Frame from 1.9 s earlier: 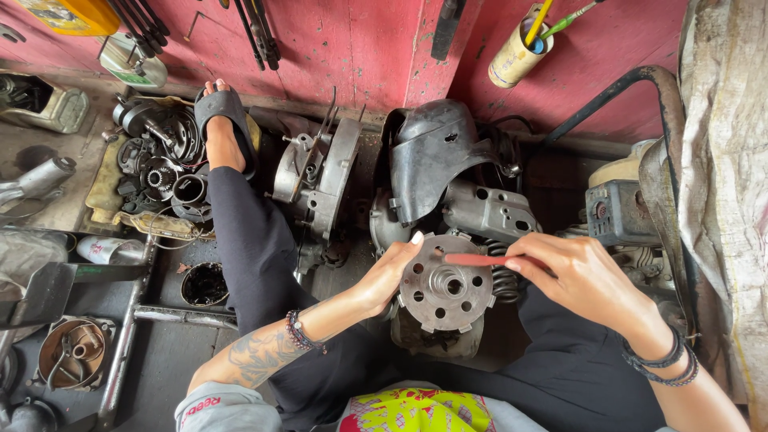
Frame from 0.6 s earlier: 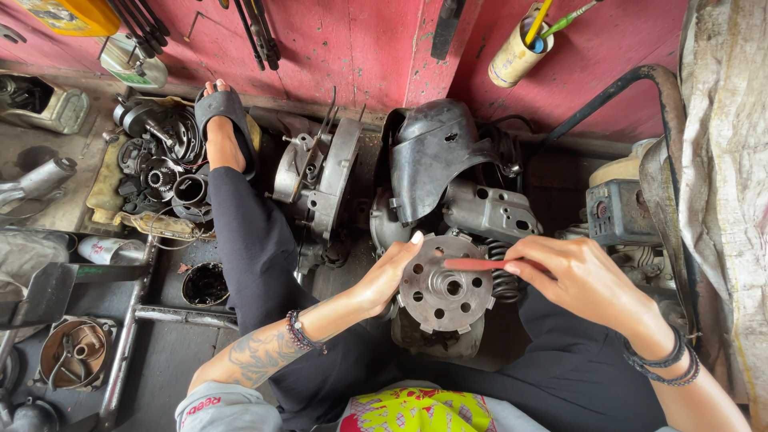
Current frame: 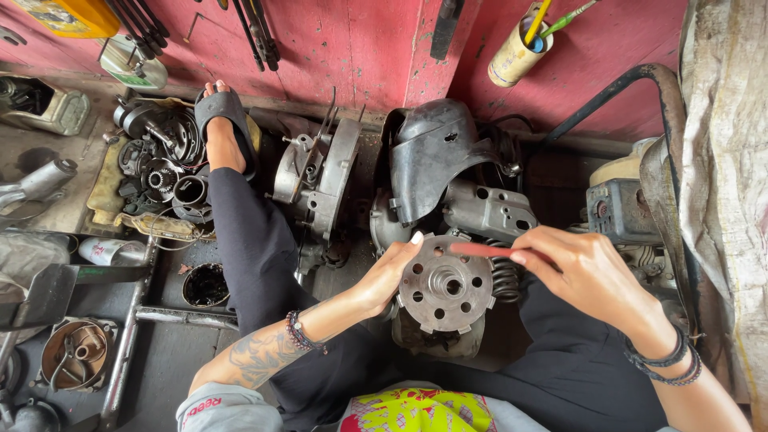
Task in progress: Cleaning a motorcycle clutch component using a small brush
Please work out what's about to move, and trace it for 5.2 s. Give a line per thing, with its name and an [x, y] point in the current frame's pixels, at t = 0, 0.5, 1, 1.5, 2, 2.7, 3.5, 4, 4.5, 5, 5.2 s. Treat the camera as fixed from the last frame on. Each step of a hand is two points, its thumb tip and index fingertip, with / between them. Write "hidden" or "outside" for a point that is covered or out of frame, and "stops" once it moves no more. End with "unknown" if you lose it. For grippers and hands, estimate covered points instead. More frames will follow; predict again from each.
round metal clutch plate with holes and shaft: [445, 283] [445, 285] [443, 283] [445, 283] [443, 283] [444, 284] [445, 285] [448, 278] [461, 271] [449, 281] [445, 280]
small red-handled wire brush: [499, 252] [496, 261] [501, 248] [495, 262] [503, 248] [499, 257] [494, 266] [505, 247] [504, 232] [496, 260] [493, 261]
left hand: [416, 237]/[425, 251] [417, 240]/[424, 259] [416, 235]/[442, 257] [416, 237]/[422, 259] [415, 236]/[437, 257] [415, 237]/[422, 254] [418, 238]/[444, 261] [415, 231]/[440, 250] [412, 225]/[444, 234] [394, 255]/[432, 252] [388, 260]/[425, 250]
right hand: [521, 258]/[523, 251] [517, 265]/[518, 258] [524, 255]/[527, 250] [517, 268]/[516, 259] [524, 254]/[527, 247] [520, 263]/[523, 256] [517, 271]/[516, 266] [528, 255]/[533, 249] [514, 251]/[508, 240] [502, 272]/[498, 258] [498, 273]/[492, 257]

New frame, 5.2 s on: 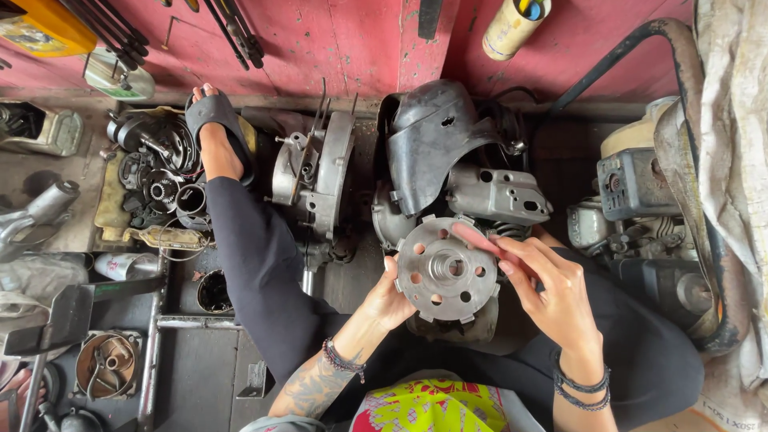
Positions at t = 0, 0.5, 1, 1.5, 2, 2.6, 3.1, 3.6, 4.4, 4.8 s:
round metal clutch plate with holes and shaft: [446, 268] [438, 253] [445, 262] [438, 267] [439, 255] [438, 261] [436, 259] [440, 262] [435, 263] [431, 265]
small red-handled wire brush: [492, 247] [508, 264] [493, 278] [492, 284] [483, 297] [477, 307] [480, 307] [472, 301] [512, 257] [497, 273]
left hand: [388, 252]/[424, 238] [386, 283]/[416, 253] [365, 268]/[395, 235] [392, 262]/[431, 211] [402, 285]/[449, 208] [408, 299]/[450, 212] [400, 300]/[442, 212] [412, 308]/[443, 211] [395, 307]/[439, 211] [394, 304]/[440, 211]
right hand: [498, 259]/[491, 243] [520, 280]/[509, 257] [518, 289]/[500, 270] [514, 293]/[498, 275] [498, 306]/[492, 293] [496, 317]/[483, 306] [495, 314]/[486, 305] [486, 309]/[480, 302] [524, 261]/[519, 250] [499, 277]/[501, 268]

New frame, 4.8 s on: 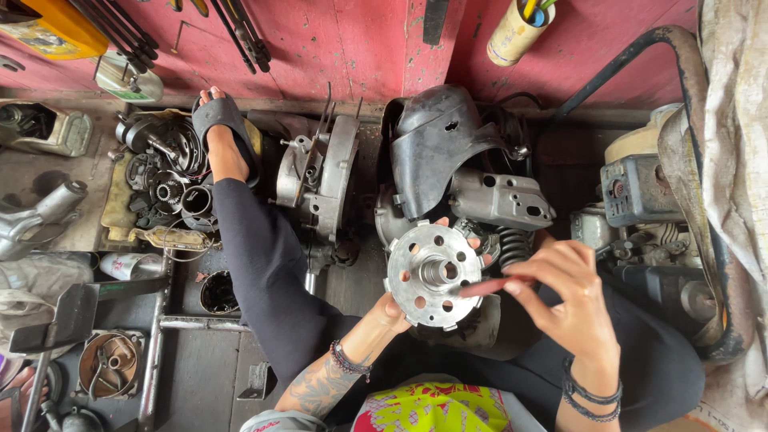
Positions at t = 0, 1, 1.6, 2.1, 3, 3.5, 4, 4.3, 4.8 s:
round metal clutch plate with holes and shaft: [434, 275] [438, 275] [437, 277] [436, 277] [433, 266] [439, 268] [440, 270] [423, 259] [418, 258]
small red-handled wire brush: [502, 283] [492, 291] [507, 275] [482, 306] [488, 296] [470, 292] [470, 308] [495, 296] [501, 302]
left hand: [396, 314]/[444, 220] [402, 312]/[449, 220] [403, 311]/[449, 222] [404, 312]/[447, 220] [407, 314]/[436, 214] [426, 321]/[440, 215] [423, 322]/[443, 215] [398, 304]/[422, 204] [392, 302]/[417, 204]
right hand: [503, 287]/[506, 278] [498, 292]/[508, 280] [505, 279]/[515, 268] [486, 310]/[498, 295] [512, 315]/[501, 297] [490, 310]/[477, 287] [488, 327]/[470, 306] [522, 315]/[500, 296] [527, 321]/[505, 303]

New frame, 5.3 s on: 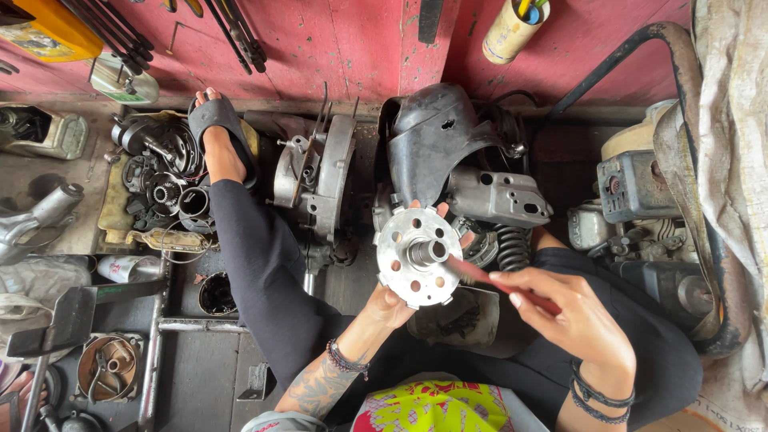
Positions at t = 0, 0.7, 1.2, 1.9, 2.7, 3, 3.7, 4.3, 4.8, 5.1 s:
round metal clutch plate with holes and shaft: [419, 257] [432, 271] [453, 285] [458, 299] [462, 292] [459, 283] [463, 294] stops
small red-handled wire brush: [500, 283] [504, 275] [497, 267] [489, 284] [494, 271] [496, 268] [519, 259] [502, 272] [524, 260] [519, 263]
left hand: [394, 305]/[418, 205] [393, 301]/[444, 216] [407, 292]/[480, 263] [409, 288]/[489, 287] [426, 287]/[459, 286] [413, 293]/[477, 260] [417, 291]/[477, 276] [421, 284]/[459, 283] [411, 285]/[459, 279] [412, 287]/[460, 278]
right hand: [519, 300]/[502, 280] [522, 293]/[509, 272] [510, 278]/[502, 261] [499, 282]/[490, 273] [519, 269]/[512, 248] [514, 281]/[518, 263] [535, 253]/[546, 253] [516, 261]/[525, 261] [538, 259]/[551, 259] [533, 261]/[545, 260]

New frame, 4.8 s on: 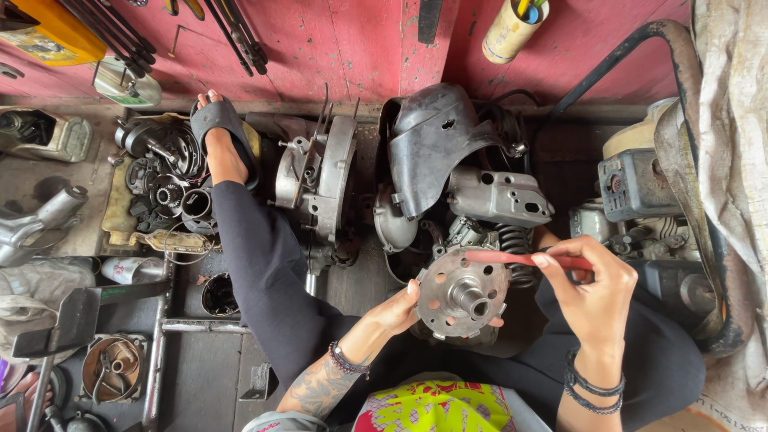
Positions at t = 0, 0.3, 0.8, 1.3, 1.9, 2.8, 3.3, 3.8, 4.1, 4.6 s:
round metal clutch plate with holes and shaft: [462, 293] [462, 293] [461, 294] [462, 293] [459, 294] [460, 289] [463, 297] [463, 303] [465, 309] [469, 313]
small red-handled wire brush: [523, 259] [518, 263] [516, 260] [513, 265] [511, 265] [522, 260] [519, 267] [505, 283] [516, 279] [520, 281]
left hand: [411, 285]/[459, 278] [412, 287]/[460, 277] [412, 289]/[455, 279] [412, 282]/[452, 273] [409, 282]/[450, 272] [407, 284]/[457, 281] [413, 294]/[456, 276] [423, 304]/[464, 308] [429, 315]/[443, 318] [440, 322]/[442, 326]
right hand: [538, 258]/[550, 259] [532, 260]/[544, 259] [529, 258]/[543, 262] [526, 261]/[538, 264] [524, 260]/[535, 263] [537, 259]/[549, 261] [529, 261]/[544, 264] [513, 278]/[528, 276] [520, 269]/[541, 260] [524, 269]/[548, 262]

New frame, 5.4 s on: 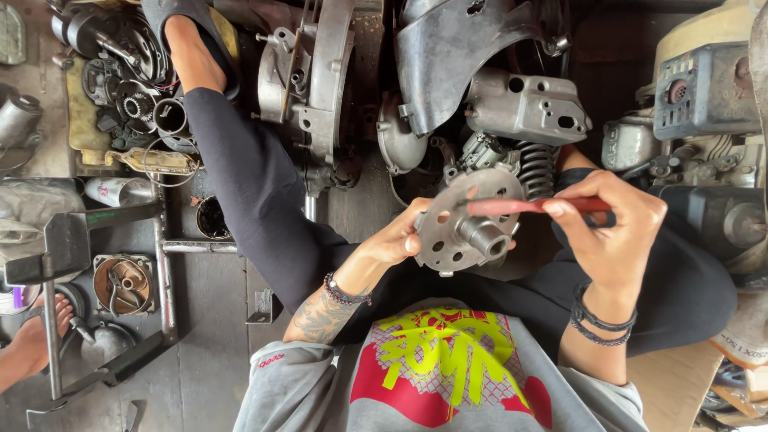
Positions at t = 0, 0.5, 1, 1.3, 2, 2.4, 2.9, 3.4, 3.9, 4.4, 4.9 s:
round metal clutch plate with holes and shaft: [468, 222] [431, 185] [434, 183] [438, 183] [428, 178] [423, 184] [434, 195] [452, 211] [446, 219] [451, 221] [451, 213]
small red-handled wire brush: [534, 206] [527, 197] [492, 214] [488, 211] [482, 228] [505, 225] [523, 210] [540, 187] [544, 198] [511, 208] [519, 192]
left hand: [413, 243]/[452, 231] [412, 255]/[439, 165] [427, 260]/[411, 116] [436, 261]/[409, 118] [424, 252]/[403, 114] [383, 252]/[406, 117] [392, 253]/[427, 147] [392, 266]/[431, 184] [388, 245]/[424, 170] [385, 231]/[416, 165] [359, 237]/[384, 187]
right hand: [542, 201]/[564, 199] [541, 203]/[550, 196] [508, 219]/[513, 216] [502, 219]/[503, 201] [504, 238]/[497, 226] [532, 236]/[526, 222] [539, 222]/[535, 205] [552, 200]/[554, 188] [557, 211]/[559, 197] [532, 222]/[528, 207] [539, 207]/[536, 192]

